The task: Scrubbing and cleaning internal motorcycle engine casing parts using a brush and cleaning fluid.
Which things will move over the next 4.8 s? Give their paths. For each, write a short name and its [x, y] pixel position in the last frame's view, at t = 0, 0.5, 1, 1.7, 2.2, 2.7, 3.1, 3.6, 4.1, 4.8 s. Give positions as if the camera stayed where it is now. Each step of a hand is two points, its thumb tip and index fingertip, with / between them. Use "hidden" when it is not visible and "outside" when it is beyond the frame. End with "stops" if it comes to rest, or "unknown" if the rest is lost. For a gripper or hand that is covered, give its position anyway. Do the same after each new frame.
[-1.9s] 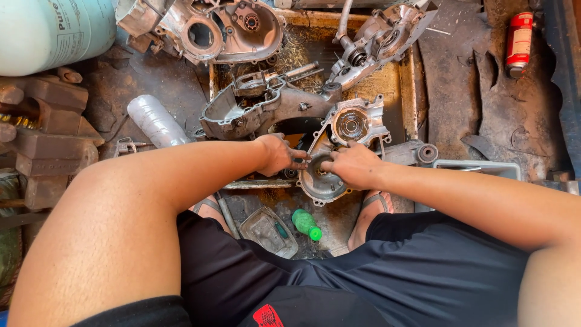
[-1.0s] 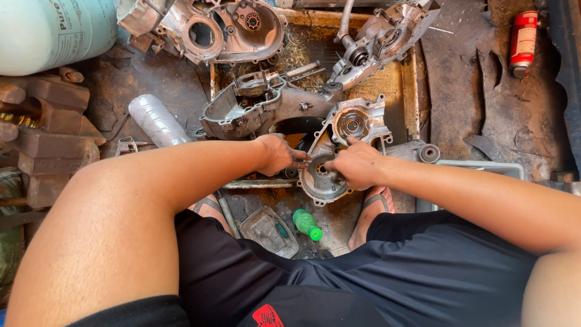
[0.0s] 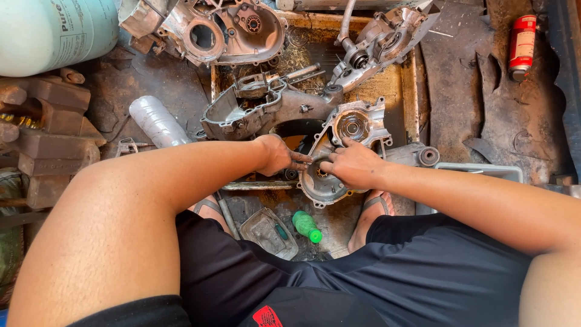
right hand: [339, 176]/[332, 170] [337, 174]/[331, 171] [334, 181]/[335, 178] [337, 175]/[334, 168] [333, 183]/[335, 178] [337, 176]/[331, 172] [344, 176]/[335, 170] [343, 174]/[336, 170] [343, 170]/[340, 167] [342, 164]/[344, 166]

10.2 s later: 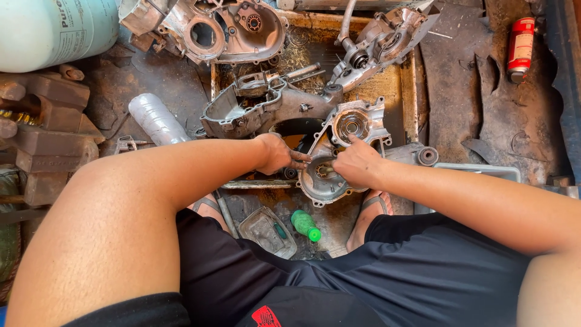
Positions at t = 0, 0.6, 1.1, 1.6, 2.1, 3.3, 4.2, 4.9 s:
right hand: [345, 175]/[348, 172] [345, 186]/[345, 180] [346, 174]/[346, 176] [343, 167]/[347, 173] [340, 167]/[342, 170] [338, 168]/[337, 167] [342, 174]/[341, 175] [334, 166]/[332, 167]

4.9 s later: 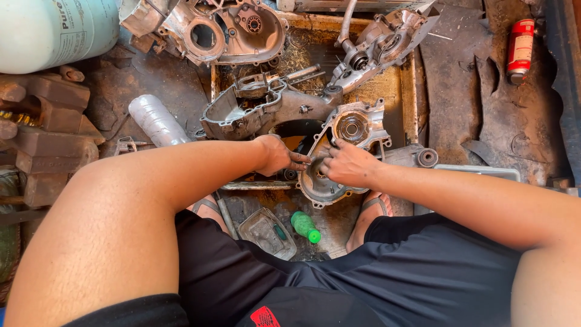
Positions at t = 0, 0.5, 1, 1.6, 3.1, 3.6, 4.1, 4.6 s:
right hand: [335, 168]/[332, 168] [338, 171]/[334, 167] [332, 171]/[335, 169] [337, 162]/[336, 161] [353, 174]/[342, 176] [338, 171]/[330, 167] [345, 181]/[333, 170] [340, 185]/[342, 182]

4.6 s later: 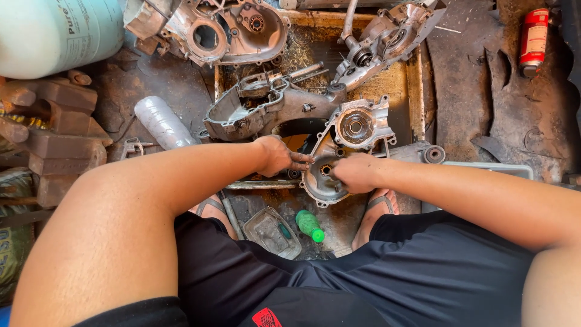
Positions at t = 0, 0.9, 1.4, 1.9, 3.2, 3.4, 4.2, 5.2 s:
left hand: [276, 171]/[308, 169] [223, 211]/[222, 207] [225, 222]/[237, 215] [234, 212]/[236, 212] [295, 141]/[294, 138] [293, 142]/[292, 139] [293, 146]/[289, 145] [304, 139]/[302, 137]
right hand: [343, 184]/[345, 182] [337, 190]/[344, 183] [324, 180]/[326, 170] [334, 176]/[345, 173] [351, 167]/[355, 162] [351, 166]/[355, 163] [354, 171]/[356, 166] [357, 167]/[357, 161]

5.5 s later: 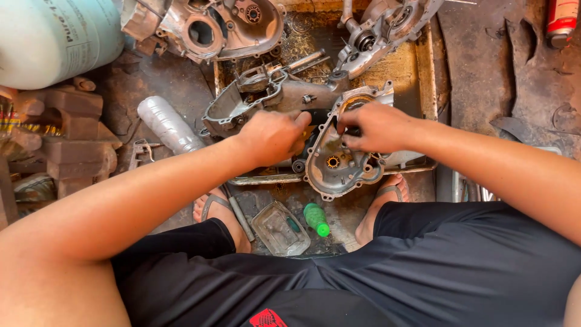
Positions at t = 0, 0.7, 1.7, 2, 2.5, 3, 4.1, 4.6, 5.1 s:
small yellow scrubbing brush: hidden [301, 136] [328, 134] [345, 152] [339, 164] [335, 172] hidden hidden hidden
left hand: [299, 140]/[299, 128] [302, 136]/[296, 128] [329, 130]/[323, 122] [299, 174]/[305, 154] [281, 182]/[282, 176] [283, 179]/[282, 174] [278, 173]/[299, 161] [277, 180]/[296, 169] [276, 178]/[289, 165]
right hand: [344, 143]/[341, 138] [331, 103]/[330, 94] [329, 151]/[331, 146] [346, 162]/[340, 153] [347, 173]/[350, 170] [342, 186]/[350, 172] [336, 194]/[342, 197] [346, 184]/[343, 182] [349, 172]/[349, 173]

